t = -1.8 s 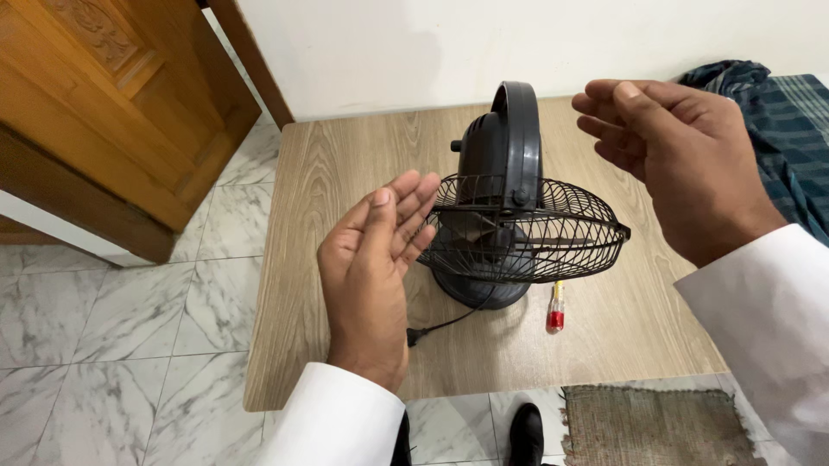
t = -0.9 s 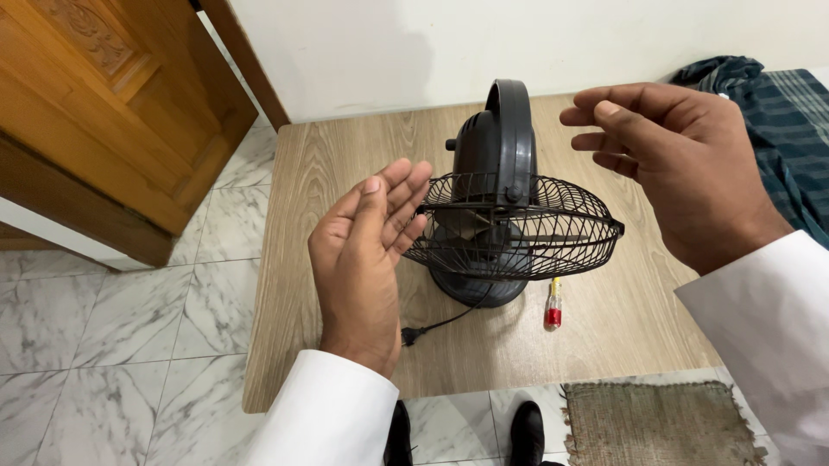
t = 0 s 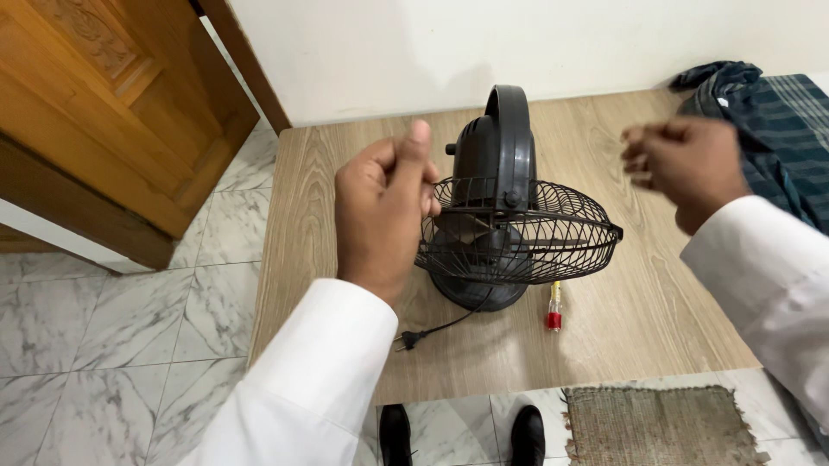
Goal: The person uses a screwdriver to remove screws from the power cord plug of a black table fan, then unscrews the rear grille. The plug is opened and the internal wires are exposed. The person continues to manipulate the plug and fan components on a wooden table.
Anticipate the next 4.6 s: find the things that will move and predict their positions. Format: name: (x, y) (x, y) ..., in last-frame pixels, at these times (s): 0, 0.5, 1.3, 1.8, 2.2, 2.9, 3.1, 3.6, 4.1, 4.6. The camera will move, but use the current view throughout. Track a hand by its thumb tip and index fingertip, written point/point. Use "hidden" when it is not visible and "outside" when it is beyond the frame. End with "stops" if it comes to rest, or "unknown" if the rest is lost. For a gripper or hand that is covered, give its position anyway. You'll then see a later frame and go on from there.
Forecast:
black table fan: (496, 221) (496, 221) (517, 223) (512, 214) (503, 244) (472, 264) (468, 273) (464, 292) (464, 293) (471, 273)
yellow and red screwdriver: (554, 306) (557, 304) (645, 273) (668, 259) (671, 253) (626, 193) (604, 212) (565, 235) (605, 276) (579, 218)
left hand: (425, 125)/(432, 182) (469, 205)/(459, 187) (526, 283)/(485, 194) (530, 250)/(468, 188) (454, 226)/(437, 229) (398, 280)/(392, 258) (389, 307)/(377, 282) (365, 339)/(364, 273) (352, 258)/(359, 259) (364, 249)/(373, 261)
right hand: (637, 138)/(631, 140) (541, 321)/(545, 311) (623, 267)/(614, 258) (622, 234)/(619, 226) (629, 229)/(616, 233) (595, 201)/(584, 206) (576, 230)/(576, 237) (557, 255)/(558, 264) (568, 273)/(579, 289) (563, 240)/(568, 245)

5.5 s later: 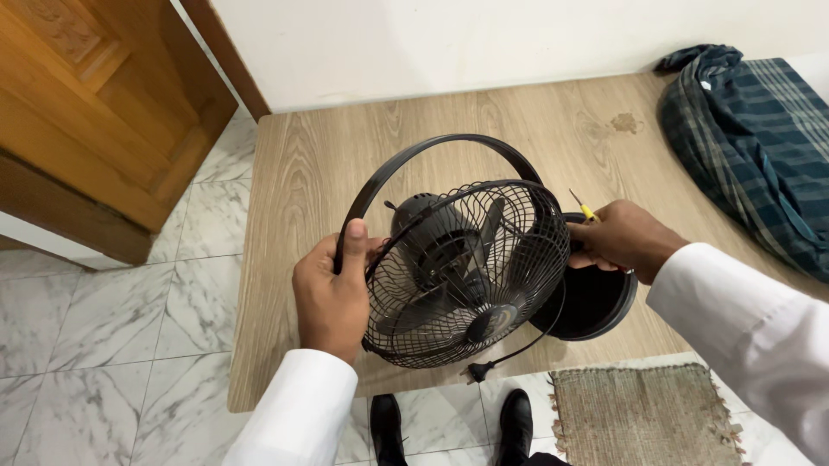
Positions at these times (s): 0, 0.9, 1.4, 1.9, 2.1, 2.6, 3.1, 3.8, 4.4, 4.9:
right hand: (560, 229)/(580, 258) (578, 226)/(581, 251) (572, 221)/(580, 242) (572, 224)/(578, 237) (573, 231)/(577, 242) (580, 229)/(583, 247) (571, 232)/(575, 248) (573, 238)/(573, 237) (579, 230)/(578, 246) (569, 226)/(572, 246)

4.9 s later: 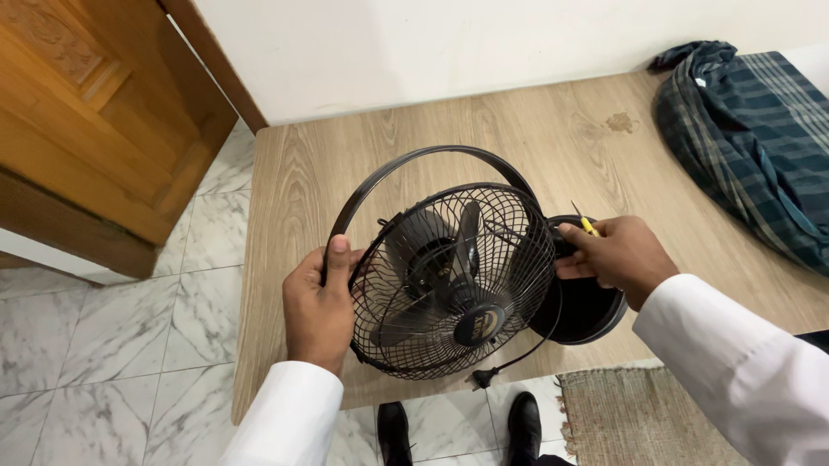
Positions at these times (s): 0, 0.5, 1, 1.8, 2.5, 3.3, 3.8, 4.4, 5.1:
black table fan: (457, 271) (457, 270) (454, 271) (460, 270) (459, 272) (413, 260) (408, 265) (416, 257) (429, 244)
yellow and red screwdriver: (589, 228) (584, 227) (600, 228) (599, 241) (604, 234) (648, 270) (626, 274) (634, 283) (616, 309)
black knob screw: hidden hidden (571, 242) (580, 243) (588, 246) (610, 269) (585, 273) (579, 277) (579, 277)
left hand: (341, 236)/(361, 258) (342, 235)/(360, 257) (340, 233)/(357, 258) (347, 233)/(364, 258) (346, 233)/(360, 257) (285, 207)/(301, 243) (280, 223)/(301, 258) (299, 198)/(314, 241) (277, 203)/(314, 226)
right hand: (563, 229)/(567, 250) (558, 236)/(563, 245) (577, 241)/(578, 231) (569, 254)/(575, 236) (569, 253)/(572, 236) (616, 269)/(613, 261) (597, 277)/(599, 275) (605, 284)/(608, 283) (603, 263)/(586, 276)

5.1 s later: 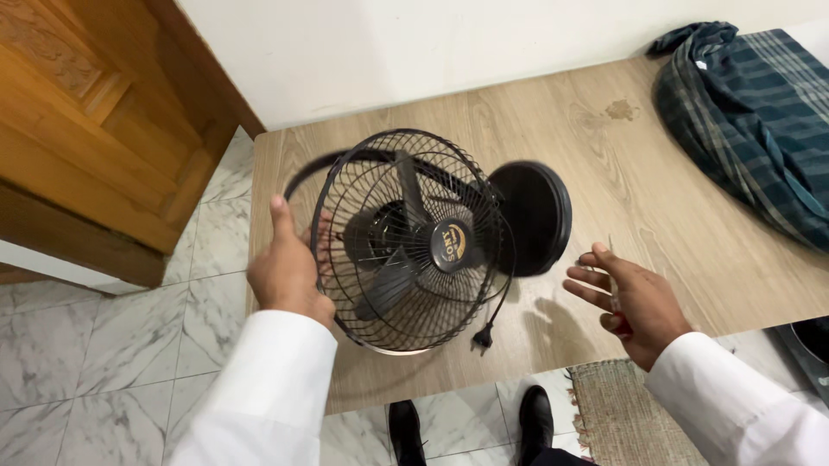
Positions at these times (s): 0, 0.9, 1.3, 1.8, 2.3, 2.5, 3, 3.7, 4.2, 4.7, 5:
black table fan: (425, 236) (439, 223) stops
yellow and red screwdriver: (615, 295) (485, 299) (420, 310) (407, 307) (420, 308) (420, 310) (404, 310) (410, 311) (412, 316) (402, 310) (407, 312)
left hand: (271, 199)/(309, 222) (354, 263)/(377, 257) (335, 261)/(371, 255) (332, 259)/(384, 258) (326, 268)/(374, 261) (330, 273)/(374, 265) (330, 272)/(370, 267) (330, 273)/(376, 265) (327, 269)/(360, 271) (328, 273)/(378, 268) (331, 274)/(374, 266)
right hand: (601, 249)/(585, 263) (483, 312)/(480, 288) (429, 314)/(416, 297) (413, 308)/(407, 298) (433, 289)/(404, 300) (432, 292)/(413, 319) (413, 302)/(422, 345) (402, 317)/(425, 314) (421, 300)/(394, 328) (412, 301)/(420, 347) (409, 328)/(431, 322)

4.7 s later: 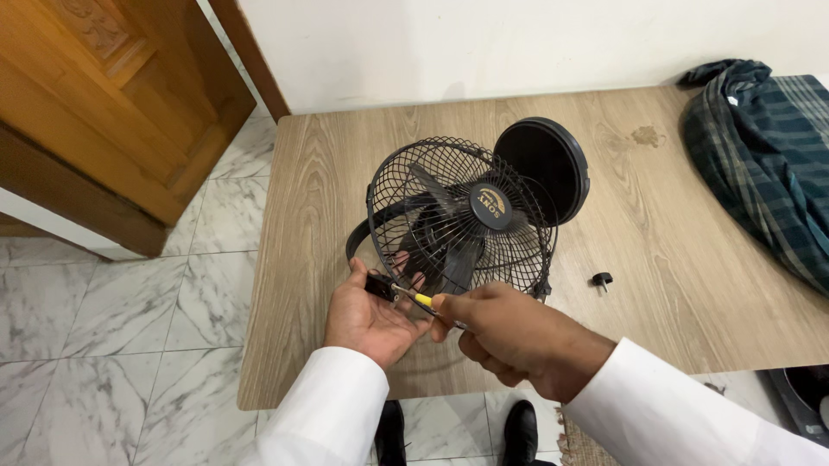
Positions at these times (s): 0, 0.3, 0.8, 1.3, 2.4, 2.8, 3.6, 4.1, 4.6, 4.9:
yellow and red screwdriver: (430, 304) (434, 306) (441, 311) (425, 301) (428, 300) (443, 299) (429, 294) (431, 302) (443, 304) (448, 296)
right hand: (441, 297)/(445, 343) (437, 322)/(456, 319) (449, 297)/(436, 314) (432, 305)/(431, 328) (430, 302)/(436, 309) (456, 280)/(432, 300) (448, 273)/(448, 294) (444, 306)/(441, 326) (453, 295)/(454, 324) (441, 303)/(437, 284)

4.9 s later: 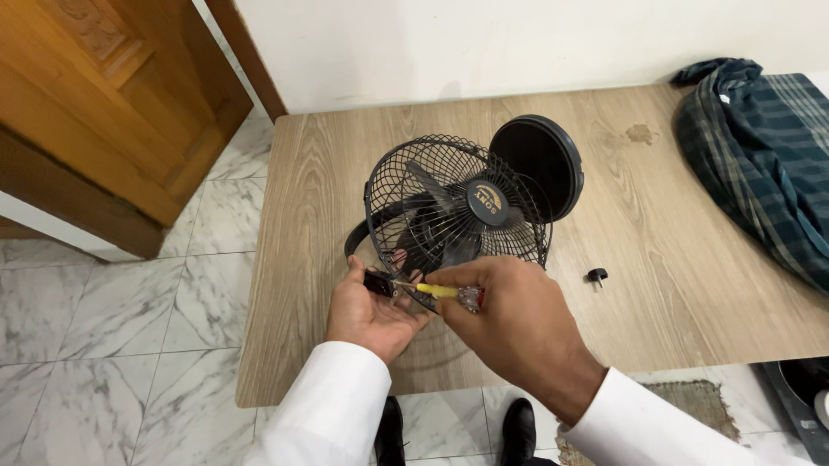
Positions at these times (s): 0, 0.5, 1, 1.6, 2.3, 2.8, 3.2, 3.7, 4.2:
right hand: (437, 299)/(433, 281) (431, 293)/(442, 285) (445, 296)/(460, 301) (437, 306)/(451, 294) (433, 305)/(442, 290) (435, 297)/(441, 294) (430, 292)/(442, 296) (431, 298)/(436, 285) (430, 303)/(429, 284)

